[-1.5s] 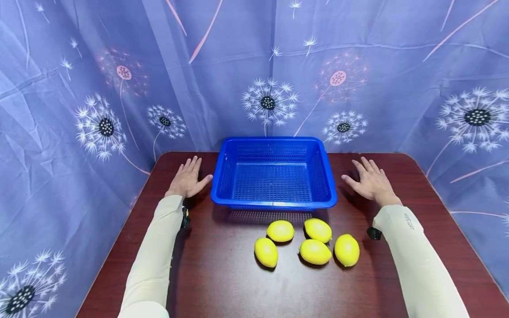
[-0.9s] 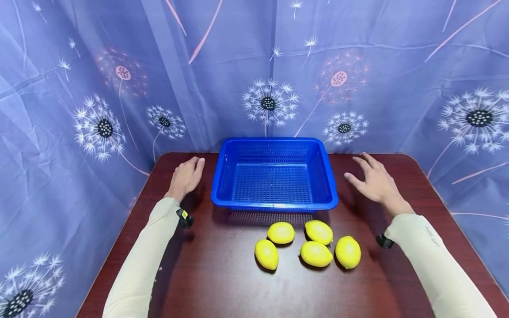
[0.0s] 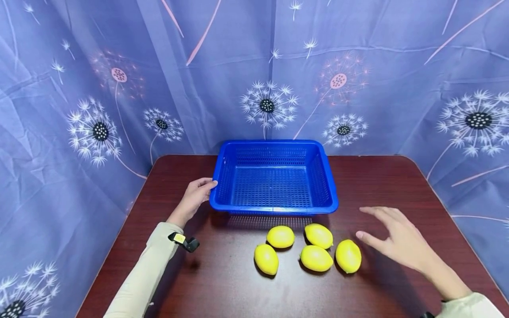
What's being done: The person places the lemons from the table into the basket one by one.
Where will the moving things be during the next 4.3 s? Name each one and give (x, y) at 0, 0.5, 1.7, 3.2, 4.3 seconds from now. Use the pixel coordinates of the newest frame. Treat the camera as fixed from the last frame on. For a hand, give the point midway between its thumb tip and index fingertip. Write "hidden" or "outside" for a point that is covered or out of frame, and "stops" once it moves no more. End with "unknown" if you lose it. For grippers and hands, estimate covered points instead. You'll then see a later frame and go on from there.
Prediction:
yellow lemon: (348, 256) (348, 256) (358, 252) (307, 166) (260, 155)
right hand: (361, 222) (351, 254) (359, 256) (310, 166) (261, 155)

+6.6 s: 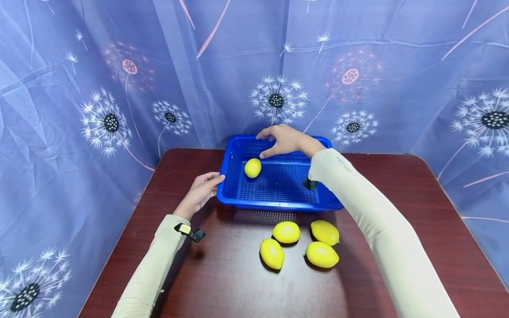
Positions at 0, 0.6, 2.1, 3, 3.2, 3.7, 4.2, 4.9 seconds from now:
yellow lemon: (322, 254) (322, 254) (322, 254) (322, 254) (321, 255) (322, 255) (323, 254) (332, 238)
right hand: (261, 146) (283, 157) (323, 240) (322, 259) (323, 259) (324, 256) (324, 257) (335, 241)

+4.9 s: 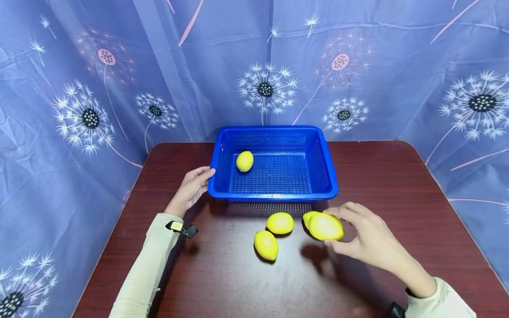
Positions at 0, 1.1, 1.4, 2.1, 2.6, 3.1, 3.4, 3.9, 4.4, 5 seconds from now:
yellow lemon: (325, 227) (319, 177) (313, 166) (295, 149) (281, 142) (272, 145) (270, 148) (269, 154) (269, 156) (270, 158)
right hand: (328, 230) (323, 179) (317, 167) (298, 147) (283, 142) (274, 145) (273, 148) (271, 154) stops

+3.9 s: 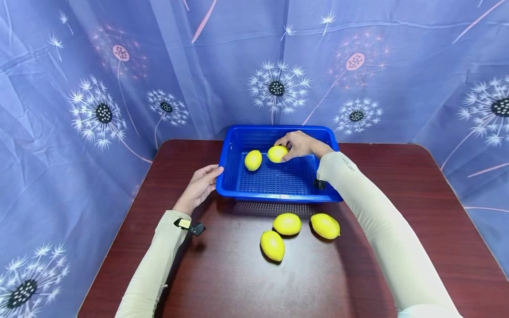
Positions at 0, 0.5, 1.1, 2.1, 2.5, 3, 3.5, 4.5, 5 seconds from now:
right hand: (280, 154) (280, 156) (280, 153) (303, 136) (317, 153) (330, 177) (337, 204) (327, 226) (326, 224)

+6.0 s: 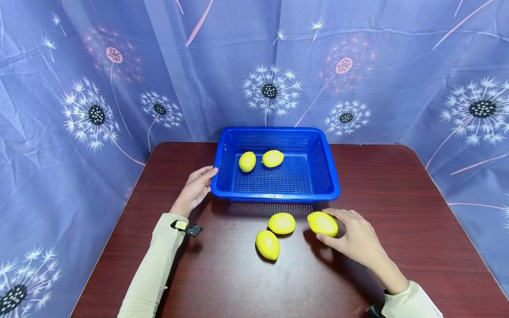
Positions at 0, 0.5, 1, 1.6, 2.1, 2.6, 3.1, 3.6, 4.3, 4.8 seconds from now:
yellow lemon: (323, 224) (326, 221) (331, 209) (326, 183) (321, 160) (313, 147) (302, 142) (297, 141) (294, 149) (295, 154)
right hand: (324, 224) (327, 222) (331, 210) (328, 185) (319, 162) (313, 148) (303, 142) (298, 141) (296, 149) (297, 154)

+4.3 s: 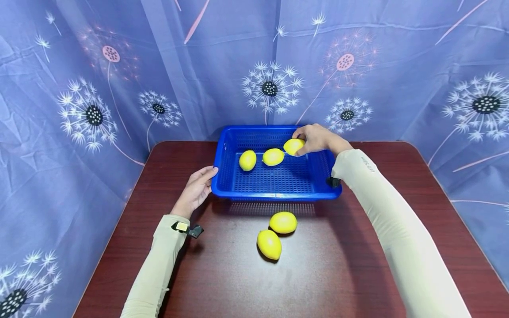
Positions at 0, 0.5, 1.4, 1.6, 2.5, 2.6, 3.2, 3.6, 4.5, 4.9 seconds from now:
right hand: (297, 147) (297, 152) (294, 151) (293, 148) (298, 144) (300, 147) (311, 173) (304, 201) (283, 237) (274, 244)

